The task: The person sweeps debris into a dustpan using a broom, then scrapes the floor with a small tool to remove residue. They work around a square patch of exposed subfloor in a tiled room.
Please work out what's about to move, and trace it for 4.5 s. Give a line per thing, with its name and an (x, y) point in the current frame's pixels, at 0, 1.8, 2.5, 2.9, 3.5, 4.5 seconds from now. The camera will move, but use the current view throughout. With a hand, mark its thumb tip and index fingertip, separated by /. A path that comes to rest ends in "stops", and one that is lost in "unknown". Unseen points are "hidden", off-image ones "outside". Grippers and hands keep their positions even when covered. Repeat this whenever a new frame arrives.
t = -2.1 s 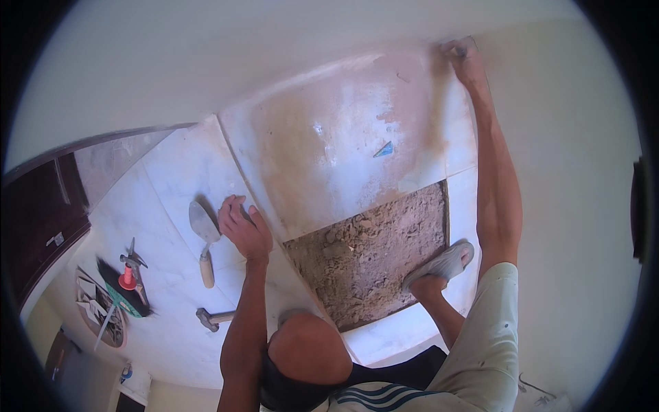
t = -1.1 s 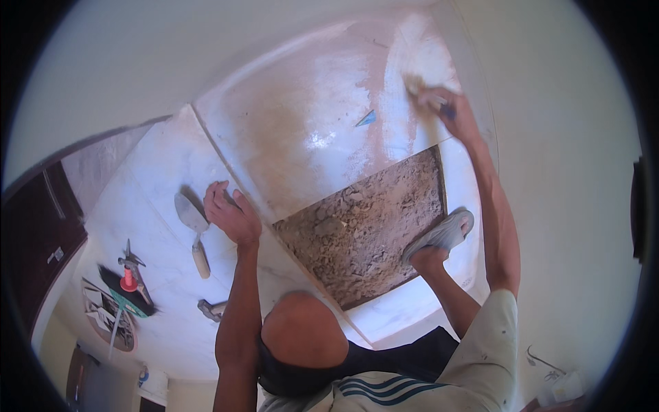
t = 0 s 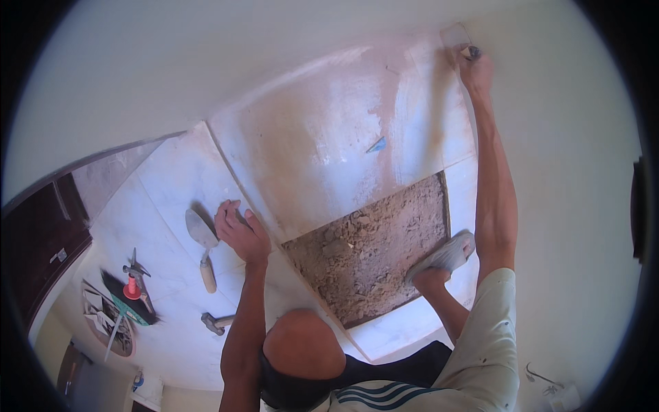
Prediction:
paintbrush with dark blue handle tip: (465, 53) (452, 51) (411, 163) (406, 170) (429, 142) (370, 199)
small blue triangular shard: (378, 145) (378, 145) (375, 213) (369, 230) stops
right hand: (451, 50)/(455, 52) (429, 56)/(430, 49) (405, 154)/(394, 146) (406, 162)/(395, 154) (429, 138)/(419, 126) (376, 199)/(357, 195)

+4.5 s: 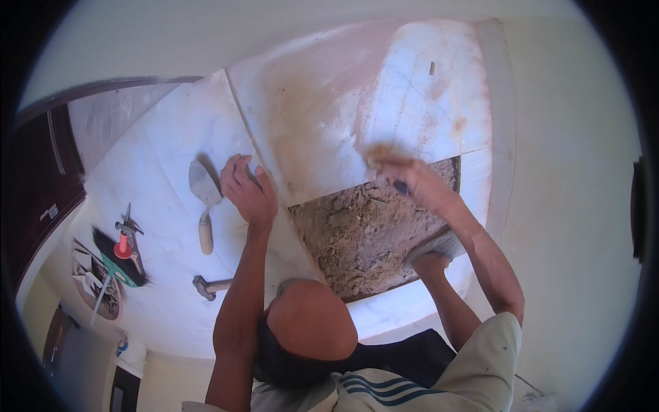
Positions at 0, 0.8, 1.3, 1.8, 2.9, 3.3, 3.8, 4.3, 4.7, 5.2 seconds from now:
paintbrush with dark blue handle tip: (387, 171) (446, 102) (461, 34) (391, 44) (428, 55) (345, 125) (328, 192) (325, 199) (345, 110) (411, 57)
right hand: (393, 172)/(375, 165) (440, 105)/(435, 102) (452, 36)/(452, 31) (382, 59)/(377, 58) (421, 64)/(417, 57) (344, 131)/(335, 130) (330, 185)/(319, 189) (331, 188)/(315, 189) (359, 102)/(347, 98) (422, 52)/(419, 43)

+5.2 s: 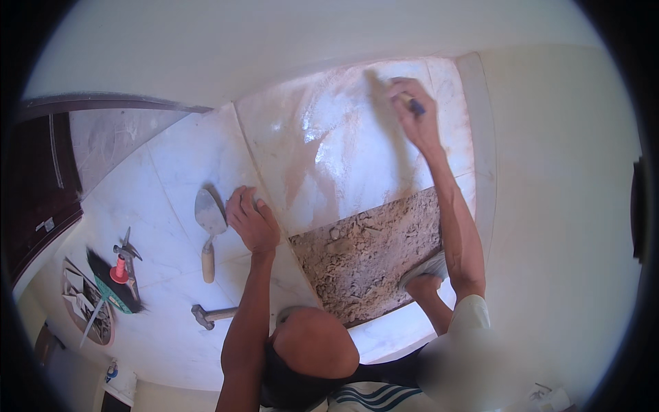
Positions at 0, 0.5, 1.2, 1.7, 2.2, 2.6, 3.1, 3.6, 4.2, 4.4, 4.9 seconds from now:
paintbrush with dark blue handle tip: (399, 95) (464, 70) (413, 164) (449, 139) (455, 172) (463, 177) (458, 154) (473, 91) (450, 73) (387, 91) (381, 88)
right hand: (409, 90)/(407, 82) (449, 74)/(447, 66) (414, 170)/(413, 167) (443, 155)/(442, 152) (441, 188)/(442, 186) (449, 191)/(450, 185) (464, 160)/(463, 155) (464, 92)/(465, 91) (453, 69)/(451, 70) (396, 80)/(394, 81) (361, 90)/(359, 89)

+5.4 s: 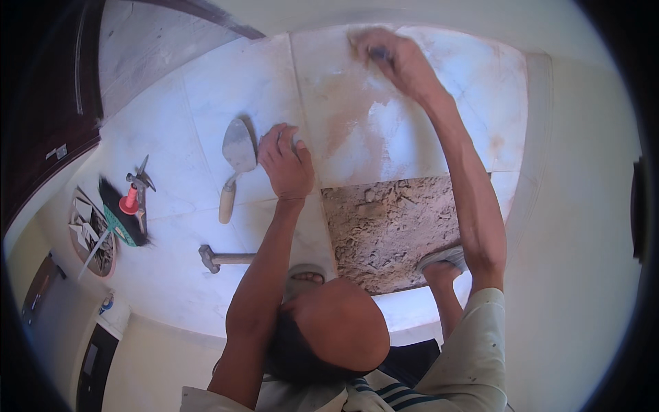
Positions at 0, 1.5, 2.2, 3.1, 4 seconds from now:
paintbrush with dark blue handle tip: (370, 47) (345, 45) (387, 143) (426, 34) (455, 141)
right hand: (372, 68)/(361, 61) (355, 71)/(344, 66) (390, 147)/(380, 144) (424, 55)/(418, 50) (447, 162)/(445, 160)

